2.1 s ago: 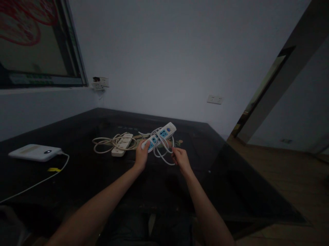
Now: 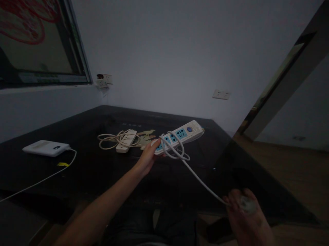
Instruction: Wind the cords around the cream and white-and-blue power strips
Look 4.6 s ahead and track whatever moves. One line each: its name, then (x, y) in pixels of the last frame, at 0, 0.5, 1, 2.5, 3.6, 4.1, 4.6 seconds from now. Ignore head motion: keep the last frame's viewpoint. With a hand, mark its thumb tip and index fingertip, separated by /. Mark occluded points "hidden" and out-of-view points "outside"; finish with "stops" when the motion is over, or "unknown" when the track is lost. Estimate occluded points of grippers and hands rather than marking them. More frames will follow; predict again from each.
white-and-blue power strip with cord: (178, 136) (186, 145) (165, 147) (156, 161) (161, 168) (164, 170) (166, 175)
left hand: (162, 140)/(164, 143) (161, 147)/(167, 151) (146, 159)/(151, 159) (141, 171)/(143, 170) (145, 179)/(145, 173) (148, 183)/(146, 175) (149, 187)/(148, 179)
right hand: (239, 207)/(245, 195) (204, 178)/(193, 175) unknown

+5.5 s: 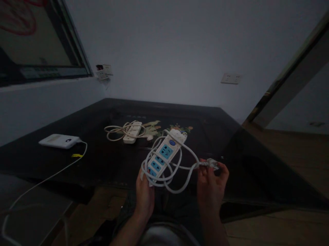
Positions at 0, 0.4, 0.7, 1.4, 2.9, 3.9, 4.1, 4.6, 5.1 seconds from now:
white-and-blue power strip with cord: (164, 155) (156, 150) (167, 158) (168, 161) (170, 133) (152, 128) (150, 127) (149, 128) (148, 129)
left hand: (147, 167)/(149, 160) (142, 164)/(144, 157) (151, 169)/(151, 162) (156, 170)/(155, 167) (161, 146)/(161, 141) (139, 135)/(139, 134) (140, 141)/(140, 142) (134, 141)/(136, 141) (137, 139)/(138, 131)
right hand: (209, 167)/(218, 164) (221, 170)/(231, 166) (209, 158)/(212, 152) (171, 168)/(160, 158) (174, 136)/(179, 128) unknown

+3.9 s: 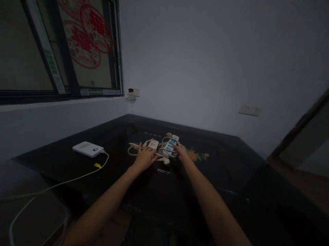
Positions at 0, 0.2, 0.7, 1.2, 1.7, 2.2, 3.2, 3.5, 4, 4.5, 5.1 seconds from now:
left hand: (158, 155)/(157, 154) (158, 161)/(157, 163) (153, 161)/(154, 161) (154, 159)/(157, 151) (149, 161)/(155, 152) (148, 160)/(153, 151) unknown

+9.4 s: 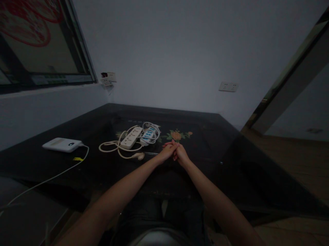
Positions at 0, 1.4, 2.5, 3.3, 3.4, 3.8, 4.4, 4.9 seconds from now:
white-and-blue power strip with cord: (149, 134) (149, 134) (149, 134) (149, 134) (150, 134) (150, 134) (167, 139) (178, 147)
left hand: (179, 142)/(176, 154) (180, 142)/(176, 154) (180, 142)/(178, 156) (147, 145)/(147, 133) (146, 146)/(147, 134) (144, 145)/(148, 135) (161, 150)/(167, 141) (175, 161)/(181, 151)
right hand: (172, 140)/(165, 145) (173, 140)/(166, 146) (176, 138)/(167, 147) (159, 126)/(159, 125) (158, 126)/(158, 125) (155, 126)/(155, 125) (172, 129)/(171, 129) (183, 135)/(181, 134)

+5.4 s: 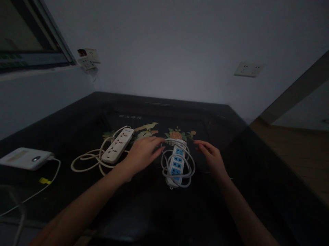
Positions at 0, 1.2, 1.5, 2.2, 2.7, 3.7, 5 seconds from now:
left hand: (165, 149)/(166, 144) (170, 140)/(172, 140) (167, 140)/(172, 136) (170, 146)/(175, 141) (172, 148)/(174, 143) (184, 155)/(195, 138) (178, 151)/(187, 140)
right hand: (199, 145)/(194, 143) (190, 157)/(188, 153) (192, 158)/(188, 153) (191, 158)/(187, 153) (194, 155)/(189, 152) (196, 155)/(192, 156) (189, 168)/(192, 178)

